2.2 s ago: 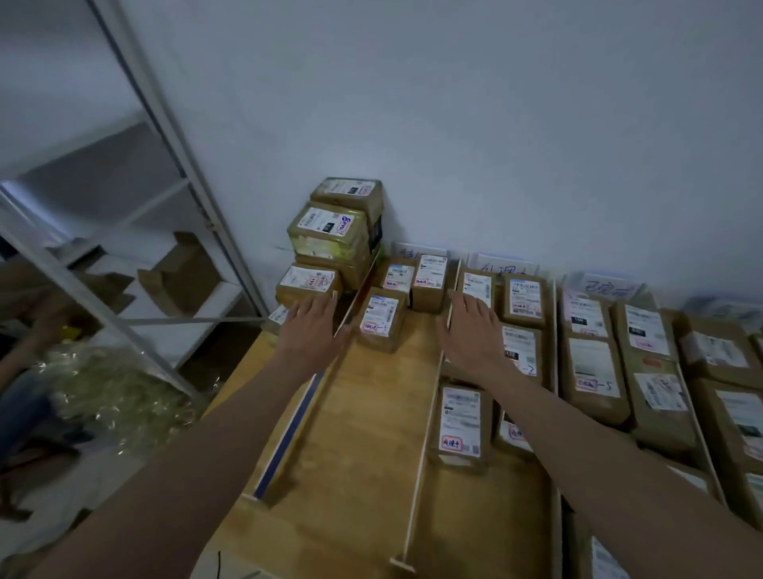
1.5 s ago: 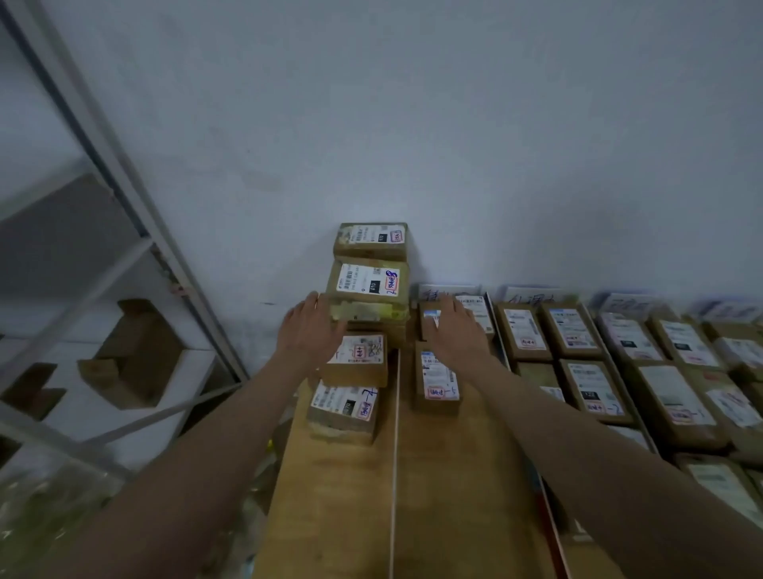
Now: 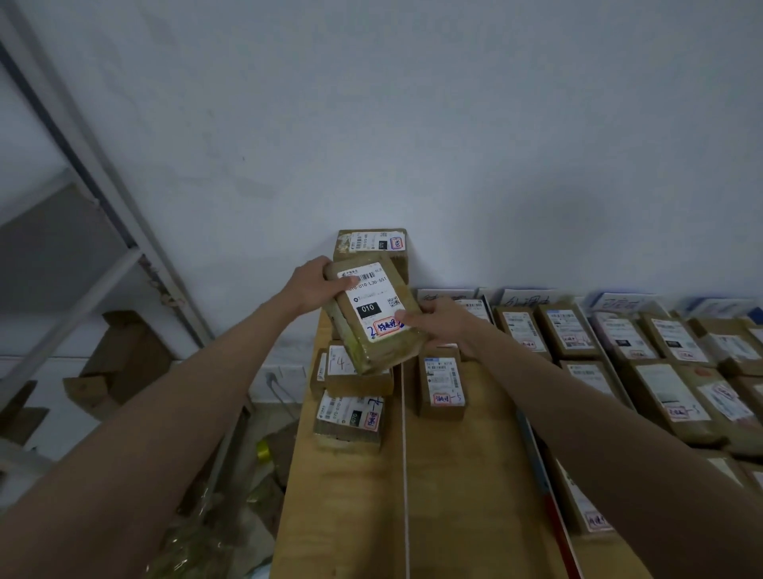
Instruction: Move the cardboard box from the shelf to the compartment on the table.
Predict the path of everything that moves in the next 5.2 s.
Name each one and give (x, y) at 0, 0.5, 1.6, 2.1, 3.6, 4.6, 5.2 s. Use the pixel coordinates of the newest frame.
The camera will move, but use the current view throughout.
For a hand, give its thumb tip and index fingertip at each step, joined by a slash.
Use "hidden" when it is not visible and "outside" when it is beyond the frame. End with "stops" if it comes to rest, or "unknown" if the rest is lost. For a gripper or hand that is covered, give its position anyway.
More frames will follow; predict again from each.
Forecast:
tape-wrapped cardboard box marked 8: (374, 310) (463, 334) (498, 378) (490, 382) stops
flat cardboard box marked with a red 4: (356, 370) (356, 370) (356, 370) (356, 370) (356, 370) (358, 364) (353, 386)
left hand: (358, 278)/(340, 272) (407, 321)/(386, 310) (463, 391)/(446, 376) (455, 400)/(448, 381) (423, 397)/(413, 389) (340, 367)/(330, 375) (331, 370)/(328, 368)
right hand: (395, 315)/(404, 318) (486, 341)/(494, 356) (510, 379)/(525, 399) (501, 380)/(514, 396) (503, 379)/(507, 357) (381, 369)/(386, 362) (372, 391)/(383, 386)

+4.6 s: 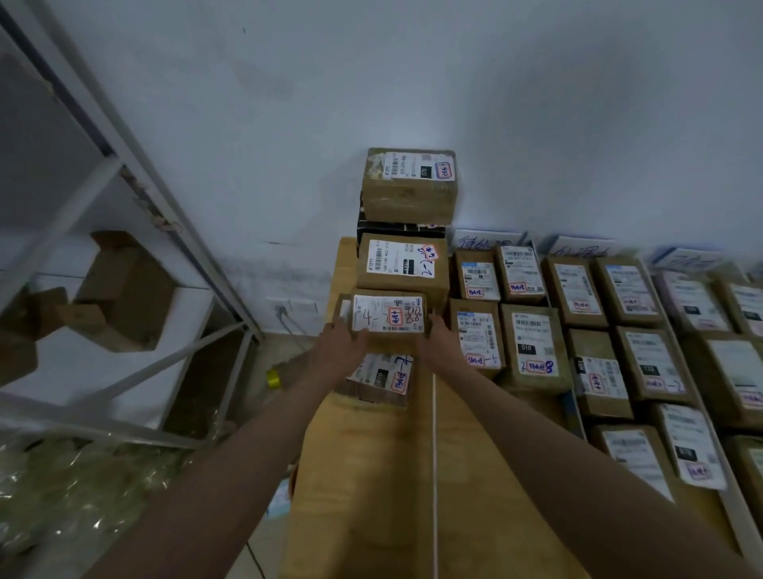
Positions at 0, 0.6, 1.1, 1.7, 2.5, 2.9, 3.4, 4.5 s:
flat cardboard box marked with a red 4: (387, 320) (383, 347) (379, 391) (467, 447) outside outside (762, 575) (710, 530)
left hand: (368, 326)/(353, 331) (360, 331)/(355, 327) (360, 367)/(354, 342) (397, 450)/(393, 429) outside outside (728, 578)/(688, 528) (692, 544)/(647, 509)
right hand: (416, 330)/(421, 321) (408, 359)/(419, 351) (401, 411)/(405, 401) (485, 489)/(483, 489) outside outside outside (750, 562)/outside

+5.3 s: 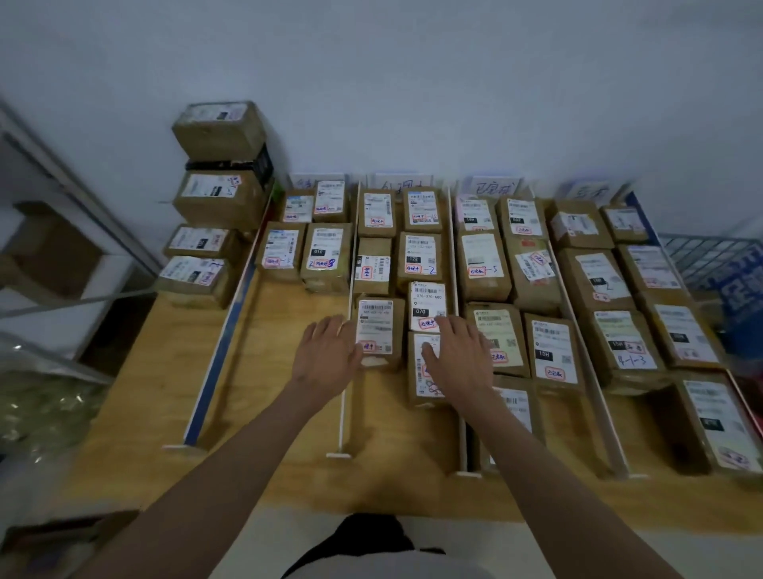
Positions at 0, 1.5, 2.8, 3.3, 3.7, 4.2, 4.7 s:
small taped cardboard box marked 7: (194, 279) (194, 279) (182, 301) (149, 296) (149, 310) (229, 307) (277, 307)
left hand: (359, 343)/(349, 322) (122, 296)/(120, 279) (163, 289)/(164, 311) (118, 284)/(111, 306) (104, 295)/(108, 327) (195, 294)/(185, 324) (257, 292)/(246, 313)
right hand: (427, 340)/(439, 313) (199, 290)/(219, 278) (193, 303)/(195, 297) (181, 283)/(192, 270) (174, 301)/(191, 288) (257, 300)/(274, 285) (312, 289)/(326, 274)

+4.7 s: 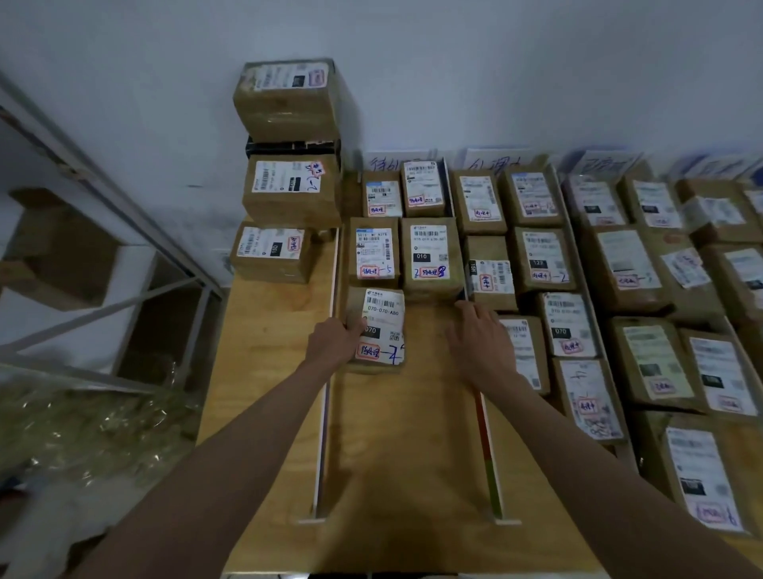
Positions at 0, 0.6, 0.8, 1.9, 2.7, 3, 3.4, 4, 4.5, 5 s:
large taped cardboard box with 070 label: (287, 98) (287, 98) (287, 98) (287, 98) (287, 98) (287, 93) (271, 91) (282, 170) (336, 230) (493, 327)
left hand: (365, 317)/(350, 341) (375, 338)/(350, 308) (380, 347)/(349, 308) (234, 283)/(208, 253) (236, 95)/(217, 74) (249, 89)/(247, 111) (228, 44)/(218, 63) (240, 107)/(248, 112) (262, 208)/(268, 205) (399, 298)/(390, 268)
right hand: (453, 321)/(461, 298) (450, 311)/(455, 292) (449, 314)/(455, 294) (346, 262)/(358, 238) (314, 92)/(332, 82) (313, 86)/(324, 88) (303, 91)/(309, 104) (287, 146)/(299, 160) (343, 210)/(349, 232) (534, 319)/(522, 333)

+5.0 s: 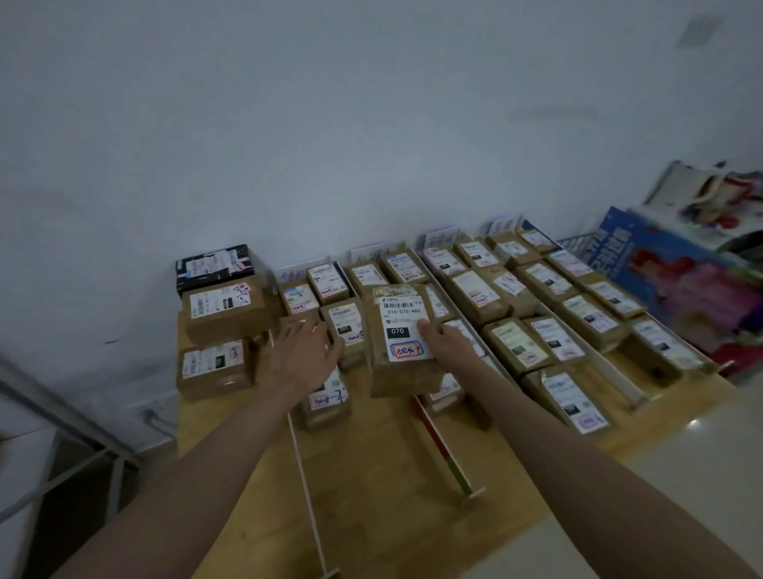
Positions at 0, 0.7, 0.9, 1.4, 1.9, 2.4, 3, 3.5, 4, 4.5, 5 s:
large taped cardboard box with 070 label: (403, 338) (574, 371) (597, 354) (642, 346) (660, 373) (621, 380) (604, 380) stops
left hand: (339, 336)/(326, 324) (519, 365)/(491, 353) (542, 350)/(516, 339) (572, 349)/(551, 346) (600, 378)/(575, 373) (590, 399)/(560, 379) (590, 400)/(558, 378) (590, 399)/(559, 377) (583, 370)/(551, 355) (541, 398)/(500, 388) (434, 493)/(386, 475)
right hand: (418, 316)/(420, 334) (600, 352)/(588, 369) (620, 336)/(610, 353) (658, 337)/(647, 345) (669, 360)/(662, 373) (622, 364)/(618, 379) (608, 377)/(611, 383) (609, 378)/(611, 381) (615, 338)/(603, 328) (574, 352)/(554, 332) (487, 422)/(469, 386)

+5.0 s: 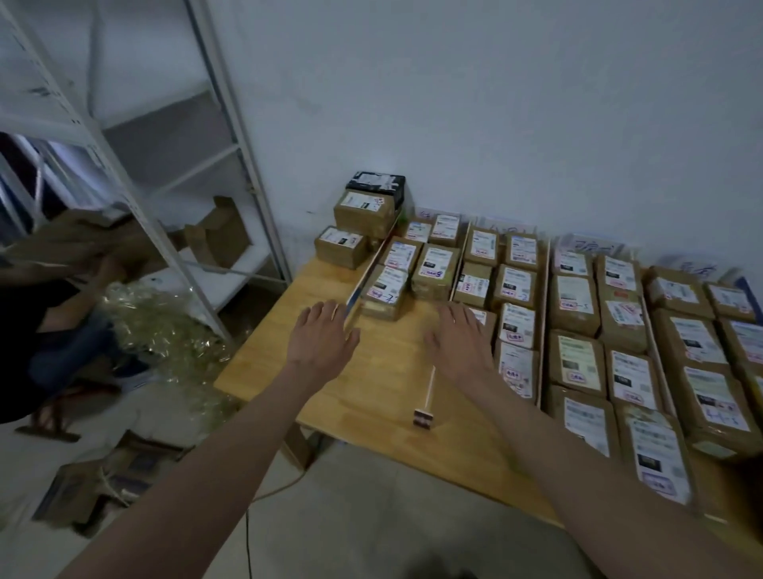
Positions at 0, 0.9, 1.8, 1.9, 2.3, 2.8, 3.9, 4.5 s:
brown cardboard box marked 2-2: (364, 211) (364, 211) (364, 211) (367, 211) (363, 212) (346, 228) (362, 218) (427, 247)
left hand: (357, 326)/(344, 303) (306, 245)/(299, 233) (336, 206)/(333, 201) (340, 203)/(337, 201) (341, 196)/(337, 201) (322, 212)/(314, 213) (342, 184)/(347, 190) (378, 215)/(385, 210)
right hand: (430, 326)/(440, 301) (354, 247)/(366, 237) (366, 210)/(378, 206) (368, 208)/(379, 204) (367, 205)/(375, 204) (357, 210)/(368, 203) (361, 206)/(356, 219) (425, 233)/(424, 253)

